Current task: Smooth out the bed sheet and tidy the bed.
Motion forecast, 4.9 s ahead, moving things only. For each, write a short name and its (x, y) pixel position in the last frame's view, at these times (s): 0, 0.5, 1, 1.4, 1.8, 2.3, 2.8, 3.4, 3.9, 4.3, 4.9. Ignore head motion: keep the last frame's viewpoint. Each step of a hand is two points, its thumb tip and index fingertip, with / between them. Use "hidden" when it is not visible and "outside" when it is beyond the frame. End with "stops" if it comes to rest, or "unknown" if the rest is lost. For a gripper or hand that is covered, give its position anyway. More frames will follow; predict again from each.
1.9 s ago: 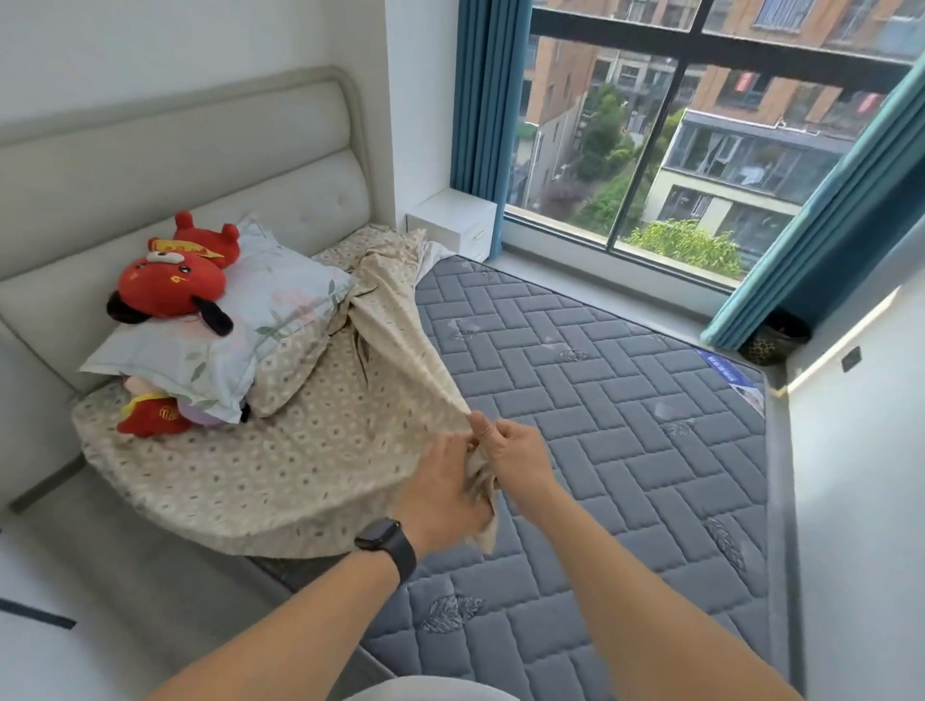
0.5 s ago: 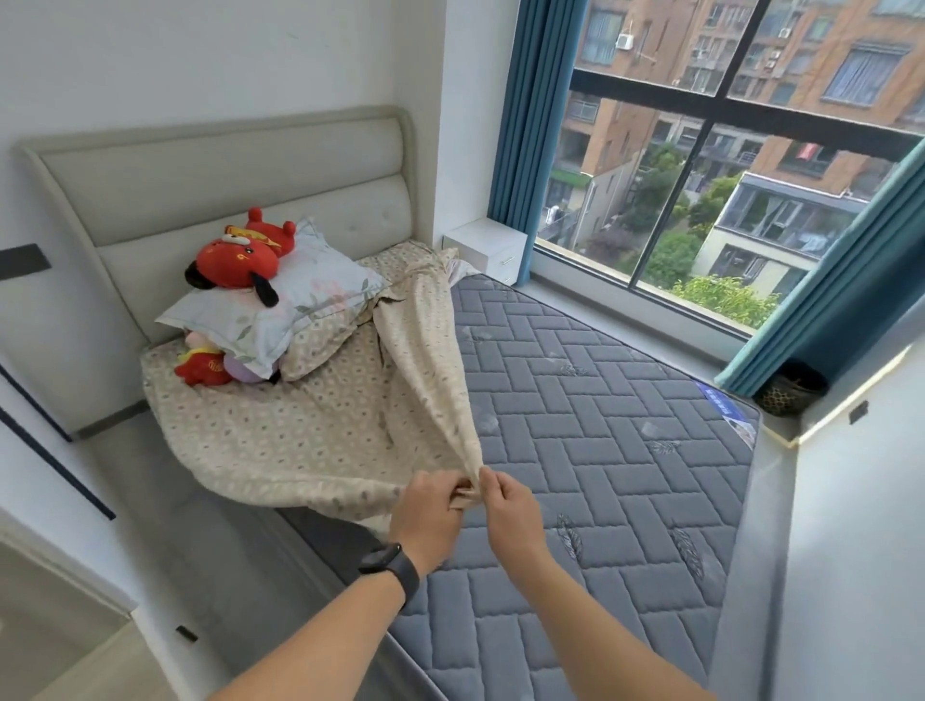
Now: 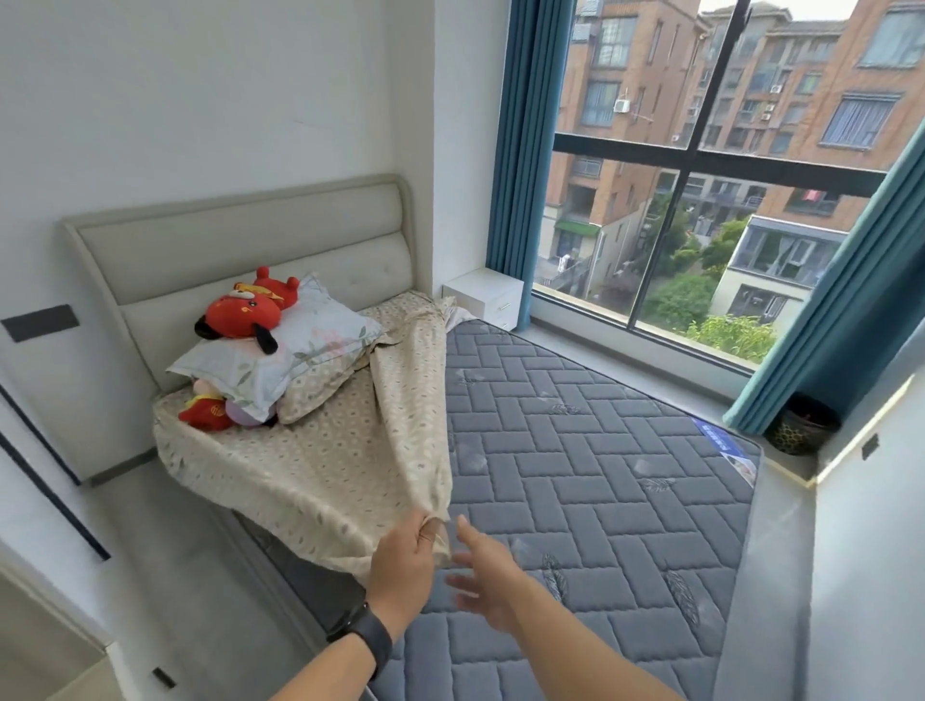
beige patterned bed sheet: (354, 441) (400, 482) (398, 465) (402, 472) (503, 471) (530, 453) (515, 461) (516, 466) (532, 466) (540, 469) (542, 460)
left hand: (433, 518)/(437, 539) (422, 588)/(420, 629) (502, 605)/(513, 613) (477, 587)/(496, 609) (512, 620)/(516, 617) (569, 588)/(553, 580) (552, 494)/(560, 497) (610, 537)/(559, 503) (543, 488)/(562, 500) (497, 486)/(517, 468) (530, 505)/(562, 518)
right hand: (455, 518)/(445, 540) (475, 577)/(476, 594) (525, 586)/(528, 601) (467, 557)/(470, 578) (557, 559)/(585, 569) (576, 550)/(605, 578) (564, 515)/(543, 504) (535, 471)/(537, 494) (593, 545)/(541, 519) (603, 491)/(593, 496) (576, 523)/(559, 511)

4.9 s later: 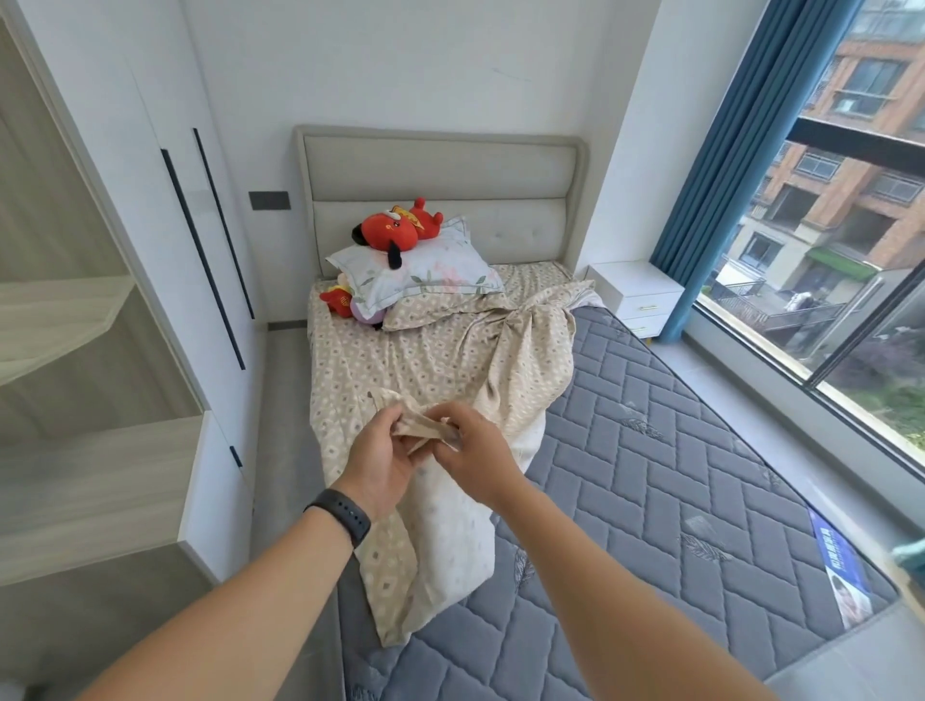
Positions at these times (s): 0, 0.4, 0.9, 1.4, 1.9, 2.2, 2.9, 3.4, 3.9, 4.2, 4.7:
beige patterned bed sheet: (434, 376) (432, 375) (423, 371) (455, 383) (480, 403) (449, 410) (581, 382) (605, 377) (638, 382) (714, 371) (706, 358)
left hand: (405, 407)/(415, 425) (401, 382)/(412, 387) (432, 392)/(460, 409) (476, 438)/(457, 414) (475, 492)/(509, 487) (475, 524)/(514, 527) (606, 498)/(613, 500) (685, 456)/(687, 469) (738, 444)/(703, 401) (794, 402)/(794, 410) (795, 391)/(797, 405)
right hand: (443, 447)/(429, 426) (520, 430)/(502, 420) (452, 410)/(441, 417) (483, 430)/(487, 432) (522, 481)/(508, 466) (525, 491)/(499, 473) (598, 469)/(591, 469) (675, 463)/(665, 450) (746, 376)/(737, 377) (802, 401)/(789, 397) (833, 382)/(814, 375)

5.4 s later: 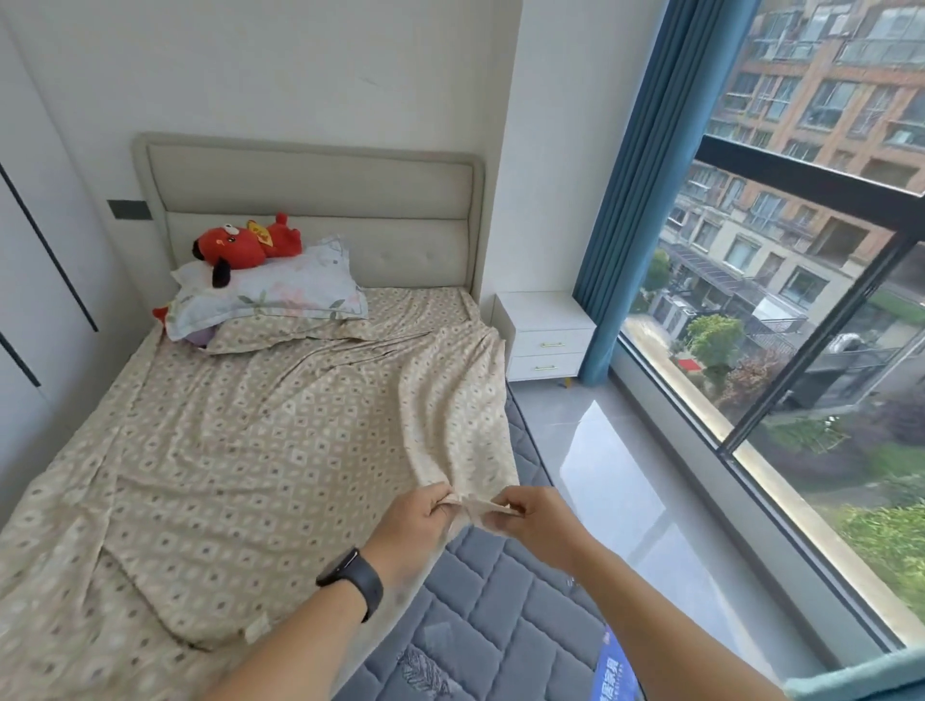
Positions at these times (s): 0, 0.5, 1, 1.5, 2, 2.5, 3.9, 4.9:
beige patterned bed sheet: (275, 463) (420, 439) (449, 466) (548, 455) (597, 473) (576, 486) (616, 446) (605, 444)
left hand: (457, 505)/(445, 524) (543, 478)/(533, 509) (640, 530)/(632, 544) (662, 527)/(661, 549) (694, 609)/(685, 631) (695, 604)/(704, 622) (701, 574)/(658, 561) (618, 594)/(632, 583)
right hand: (493, 514)/(501, 524) (625, 459)/(617, 460) (668, 529)/(658, 514) (709, 502)/(711, 515) (732, 562)/(739, 571) (728, 588)/(720, 588) (656, 497)/(676, 515) (680, 529)/(698, 534)

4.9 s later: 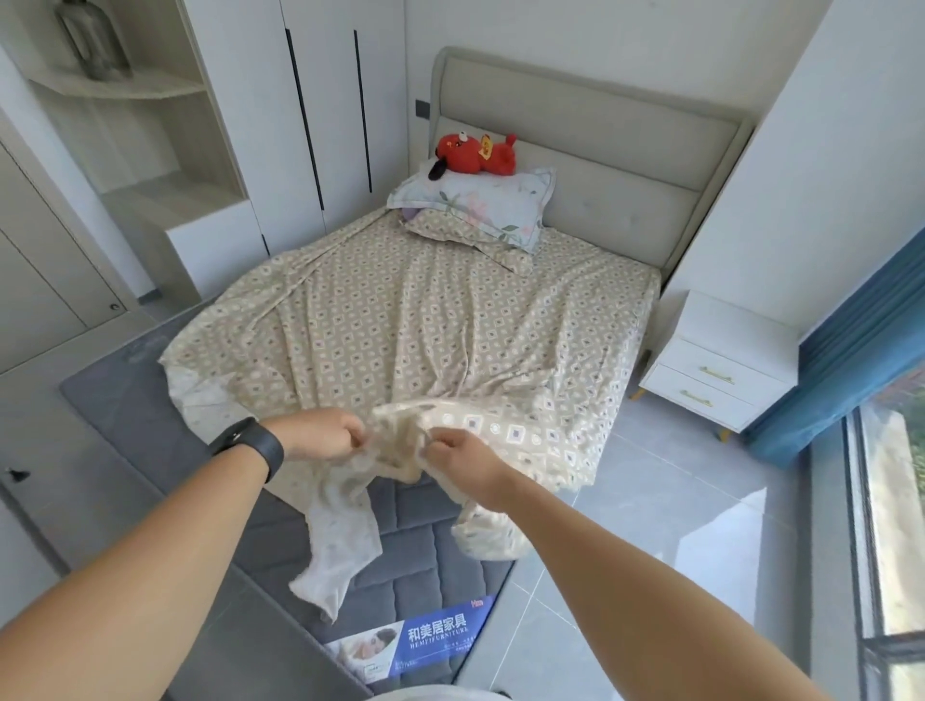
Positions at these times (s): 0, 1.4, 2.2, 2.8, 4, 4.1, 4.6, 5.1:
beige patterned bed sheet: (419, 340) (441, 390) (454, 445) (474, 455) (439, 387) stops
left hand: (340, 447)/(361, 455) (423, 638)/(431, 639) outside outside outside outside outside (407, 663)/(411, 674)
right hand: (424, 451)/(431, 465) (501, 596)/(466, 575) (503, 691)/outside outside outside outside (534, 699)/outside (430, 610)/(422, 627)

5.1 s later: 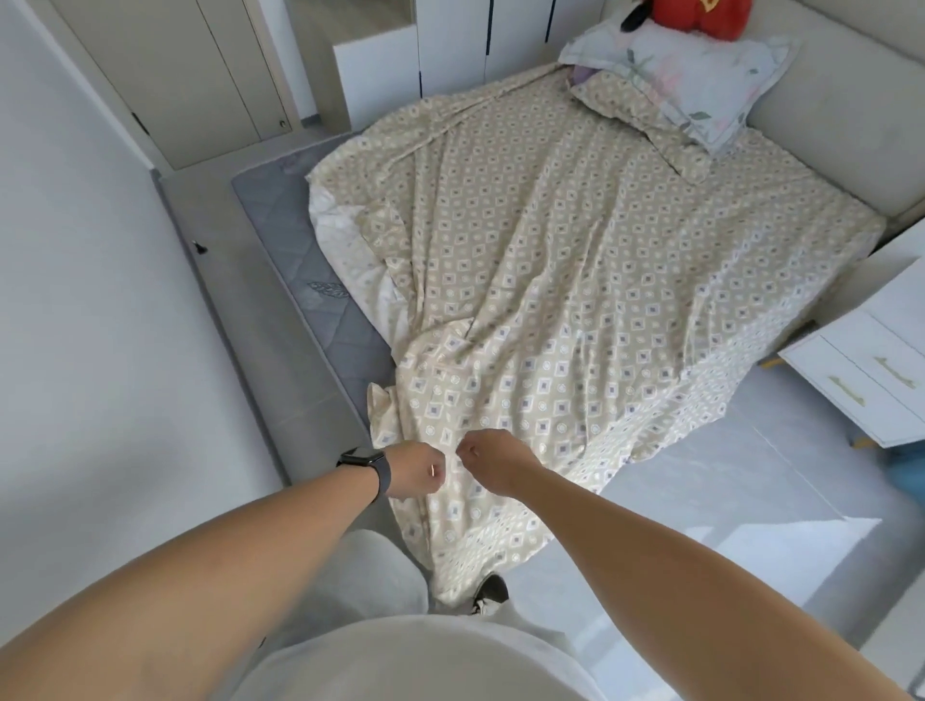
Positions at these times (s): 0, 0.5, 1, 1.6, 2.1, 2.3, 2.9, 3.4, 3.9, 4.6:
beige patterned bed sheet: (556, 275) (556, 275) (556, 275) (556, 275) (556, 275) (506, 269) (512, 264) (495, 213) (480, 210) (456, 179)
left hand: (435, 479)/(436, 488) (356, 332)/(350, 346) (325, 252)/(322, 258) (334, 208)/(338, 210) (349, 191)/(351, 197) (358, 203)/(366, 212) (366, 202)/(366, 210) (299, 130)/(281, 114) (276, 65)/(269, 66) (241, 51)/(250, 63)
right hand: (468, 449)/(457, 459) (374, 327)/(370, 340) (352, 258)/(351, 271) (358, 206)/(357, 216) (355, 181)/(359, 188) (360, 193)/(363, 199) (363, 193)/(362, 200) (310, 161)/(338, 157) (261, 90)/(264, 101) (225, 26)/(215, 27)

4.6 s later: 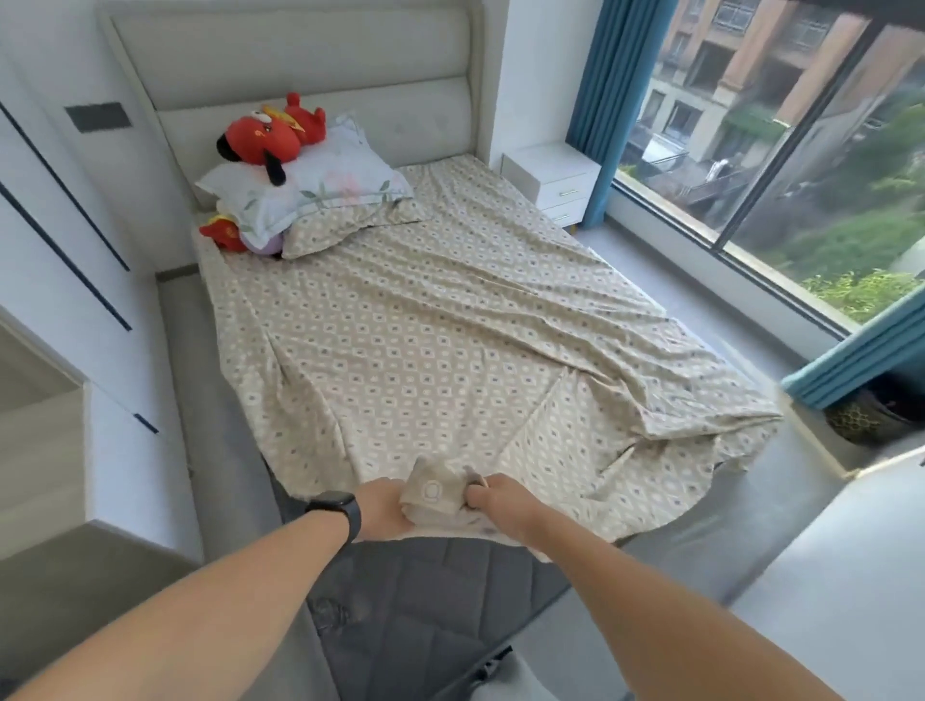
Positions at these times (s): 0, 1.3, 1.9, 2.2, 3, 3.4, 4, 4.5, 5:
beige patterned bed sheet: (462, 354) (120, 513) (456, 375) stops
left hand: (425, 520)/(411, 525) outside outside outside outside (81, 634)/(84, 649) (205, 558)/(208, 571) (291, 599)/(291, 597) (360, 612)/(384, 581)
right hand: (468, 497)/(474, 512) outside outside outside outside (139, 659)/(164, 678) (283, 617)/(287, 628) (323, 652)/(327, 657) (381, 630)/(410, 614)

